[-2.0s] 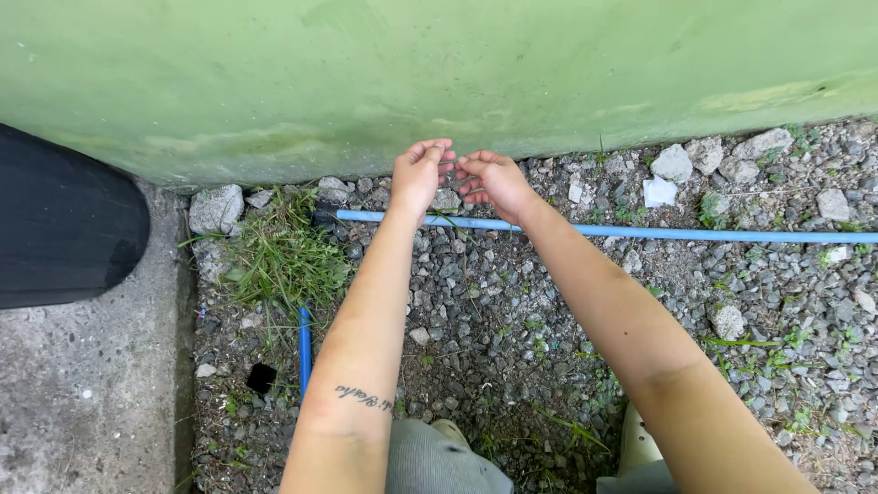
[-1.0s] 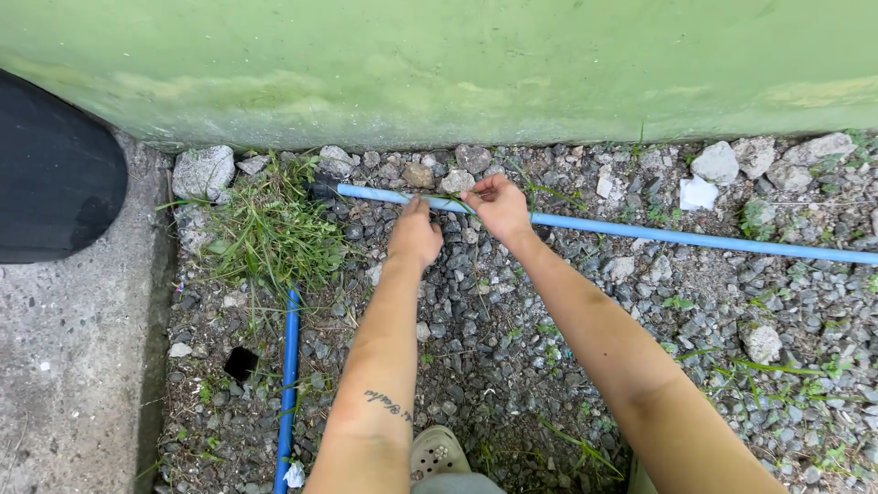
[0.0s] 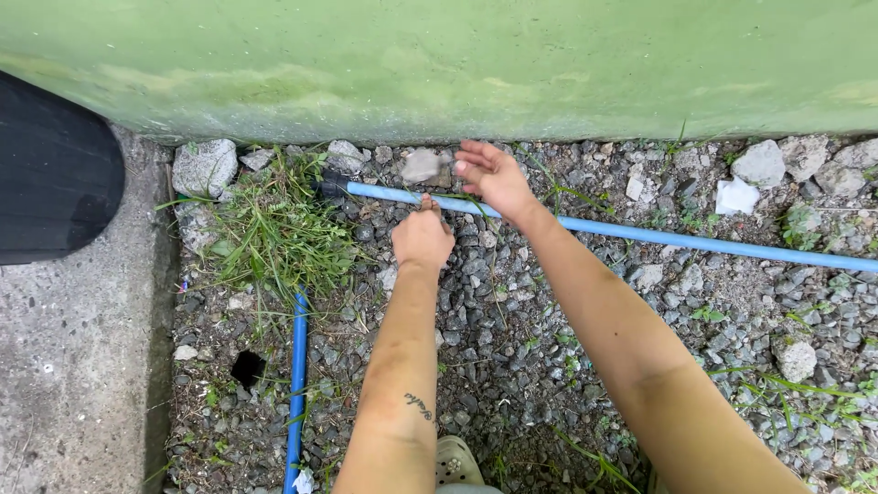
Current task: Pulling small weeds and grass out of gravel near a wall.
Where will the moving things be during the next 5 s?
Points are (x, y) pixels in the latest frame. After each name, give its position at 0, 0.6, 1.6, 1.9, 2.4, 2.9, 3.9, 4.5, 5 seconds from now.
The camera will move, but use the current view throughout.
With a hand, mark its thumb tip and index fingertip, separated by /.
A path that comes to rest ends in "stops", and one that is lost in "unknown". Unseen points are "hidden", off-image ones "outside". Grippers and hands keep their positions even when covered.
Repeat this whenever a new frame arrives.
bunch of long grass blades: (464, 198) (476, 199) (482, 185) (509, 168) (586, 145) (608, 177) (543, 184) (561, 184) (575, 181)
left hand: (439, 223)/(428, 197) (443, 224)/(437, 206) (442, 221)/(436, 204) (442, 222)/(430, 199) (481, 225)/(462, 185) (524, 221)/(510, 200) (526, 219)/(517, 212) stops
right hand: (460, 167)/(461, 145) (480, 201)/(473, 190) (484, 184)/(482, 181) (500, 179)/(507, 178) (589, 162)/(596, 155) (607, 187)/(615, 181) (558, 203)/(555, 187) (564, 190)/(564, 188) (567, 187)/(573, 184)

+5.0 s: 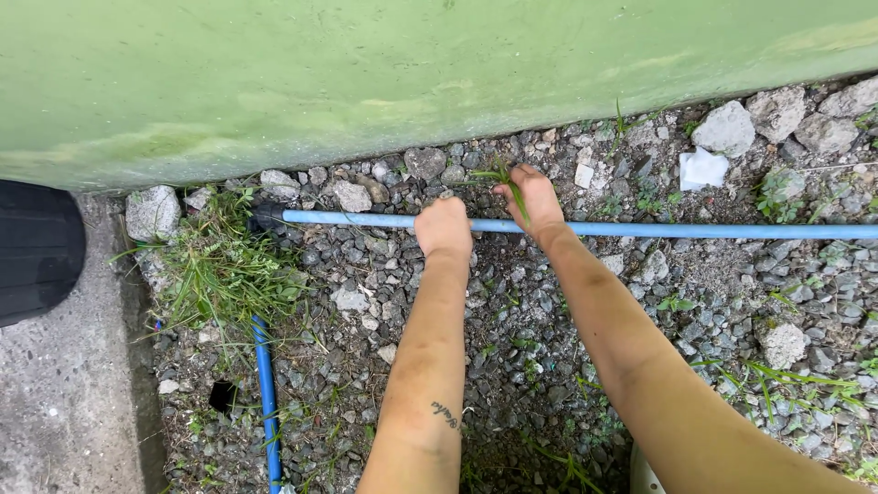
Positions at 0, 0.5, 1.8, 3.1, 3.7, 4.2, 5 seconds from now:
white paper scrap: (702, 170) (702, 170) (702, 170) (702, 170) (689, 201) (679, 211) (628, 224)
bunch of long grass blades: (506, 182) (557, 161) (645, 148) (701, 172) (684, 229) (742, 223) (674, 202)
left hand: (467, 225)/(456, 221) (466, 224)/(452, 222) (584, 237)/(581, 231) (572, 236)/(571, 238) (570, 252)/(565, 245) (563, 262)/(550, 251) (661, 241)/(688, 193)
right hand: (503, 188)/(508, 184) (526, 169)/(531, 171) (634, 164)/(641, 155) (665, 171)/(670, 170) (696, 239)/(695, 226) (707, 224)/(711, 216) (647, 237)/(645, 234)

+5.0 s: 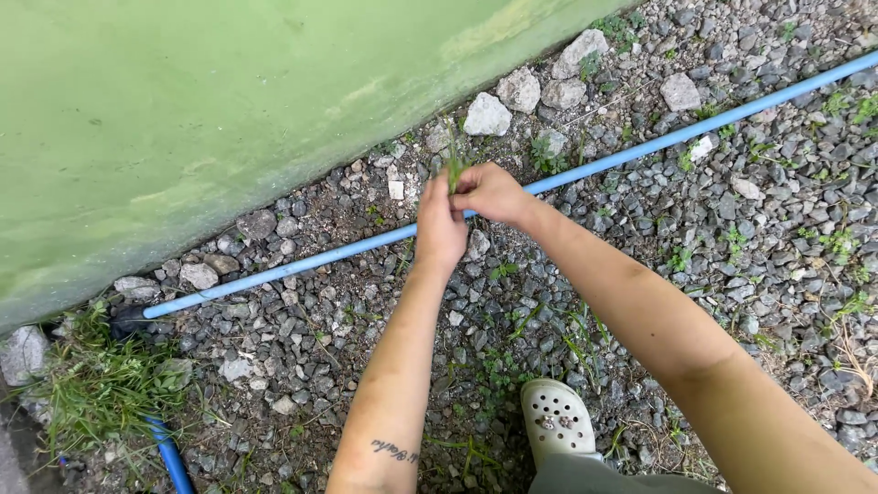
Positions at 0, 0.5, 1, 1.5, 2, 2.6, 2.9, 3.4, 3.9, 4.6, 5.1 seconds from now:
white paper scrap: (457, 198) (437, 214) (434, 220) (432, 226) (429, 231) stops
bunch of long grass blades: (454, 172) (417, 186) (407, 195) (408, 195) (404, 198) (396, 204) stops
small wad of green weeds: hidden (466, 187) (466, 187) (466, 187) (466, 187) (466, 187) (466, 187) (456, 189) (482, 164) (467, 176) (471, 161)
left hand: (454, 206)/(451, 162) (431, 200)/(437, 188) (420, 211)/(426, 209) (419, 213)/(425, 215) (417, 216)/(425, 216) (411, 215)/(421, 215) stops
right hand: (453, 205)/(455, 204) (505, 196)/(504, 191) (489, 214)/(495, 199) (487, 207)/(490, 203) (496, 196)/(489, 192) (484, 187)/(488, 184) (478, 196)/(482, 191) (467, 196)/(455, 196) (475, 175)/(472, 170) (461, 183)/(461, 179) (459, 170)/(468, 165)

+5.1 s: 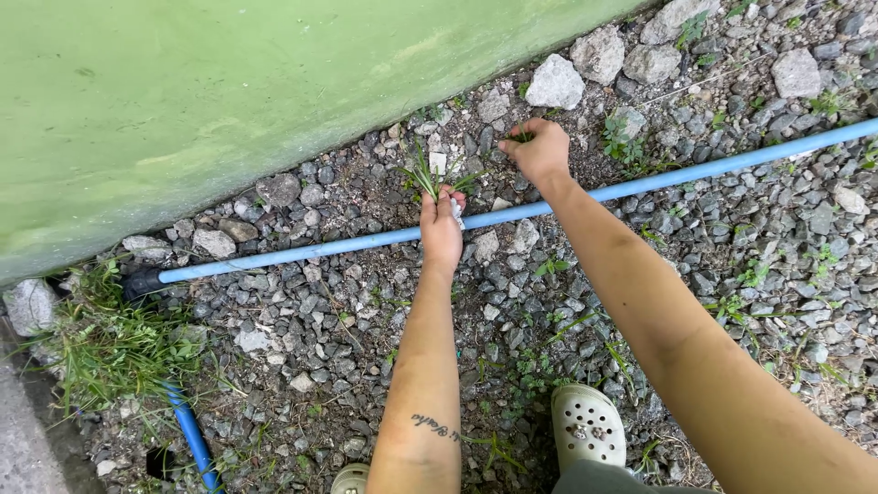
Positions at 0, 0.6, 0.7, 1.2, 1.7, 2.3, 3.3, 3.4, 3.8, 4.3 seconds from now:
white paper scrap: (457, 210) (456, 211) (457, 212) (454, 211) (452, 214) (449, 212) (505, 212) (511, 211) (537, 211) (519, 221)
bunch of long grass blades: (425, 178) (423, 179) (422, 179) (419, 179) (416, 182) (411, 179) (477, 159) (484, 157) (514, 147) (503, 158)
small wad of green weeds: (521, 137) (496, 155) (491, 151) (495, 154) (468, 182) (493, 176) (526, 182) (529, 183) (544, 186) (527, 201)
left hand: (443, 192)/(452, 189) (441, 192)/(450, 189) (442, 192)/(451, 189) (440, 192)/(450, 191) (436, 196)/(445, 192) (433, 190)/(442, 187) (510, 158)/(526, 154) (513, 157)/(534, 146) (523, 149)/(533, 164) (511, 164)/(521, 180)
right hand: (502, 145)/(512, 139) (488, 164)/(490, 152) (487, 163)/(484, 142) (498, 154)/(490, 151) (474, 197)/(463, 178) (486, 182)/(481, 178) (540, 171)/(528, 169) (542, 181)/(532, 167) (593, 173)/(592, 173) (605, 195)/(613, 199)

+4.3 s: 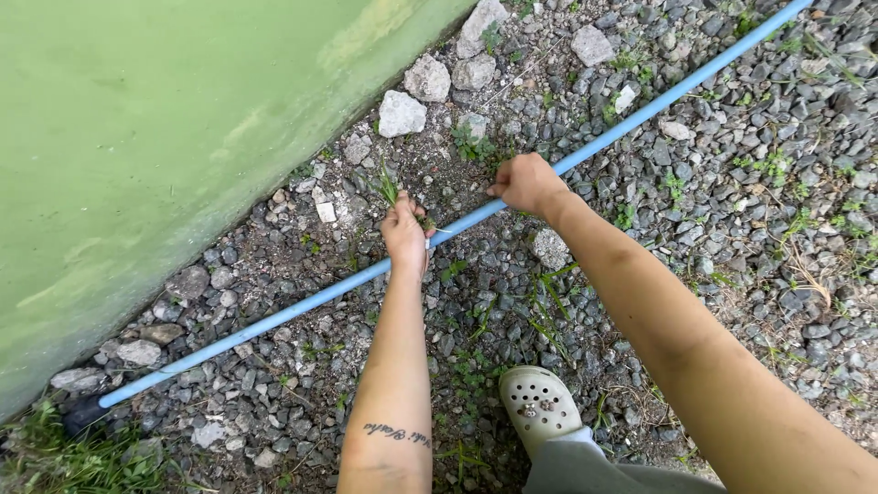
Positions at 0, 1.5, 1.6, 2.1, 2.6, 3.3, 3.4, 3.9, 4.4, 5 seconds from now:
left hand: (401, 193)/(415, 204) (414, 202)/(424, 222) stops
right hand: (492, 193)/(502, 194) (518, 160)/(526, 161) (521, 155)/(525, 154) (528, 165)/(512, 153) (511, 168)/(505, 154) (509, 161)/(507, 159) (510, 160)/(508, 158) (489, 173)/(505, 150) (517, 156)/(513, 155) (485, 162)/(499, 139)

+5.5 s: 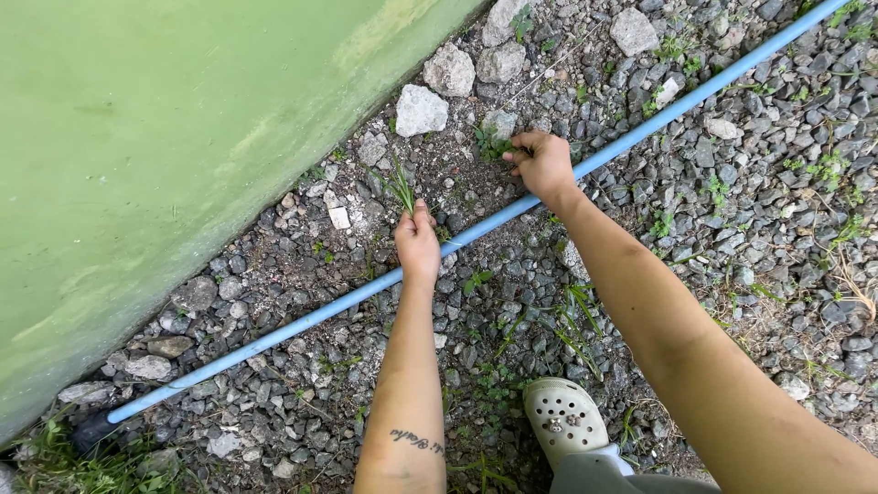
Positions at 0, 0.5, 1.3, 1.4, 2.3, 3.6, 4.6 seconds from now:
bunch of long grass blades: (405, 191) (405, 191) (403, 191) (402, 191) (397, 194) (401, 197) (448, 184)
leafy green weed clump: (494, 144) (487, 144) (485, 143) (482, 148) (532, 130) (527, 128) (518, 108)
left hand: (419, 202)/(432, 221) (420, 203)/(433, 222) (419, 202)/(431, 223) (418, 201)/(430, 221) (414, 206)/(427, 223) (416, 209)/(428, 230) (439, 169)/(457, 177)
right hand: (516, 155)/(510, 144) (500, 161)/(500, 151) (482, 152)/(481, 137) (486, 156)/(475, 144) (511, 134)/(508, 128) (516, 123)/(527, 128) (513, 105)/(503, 100)

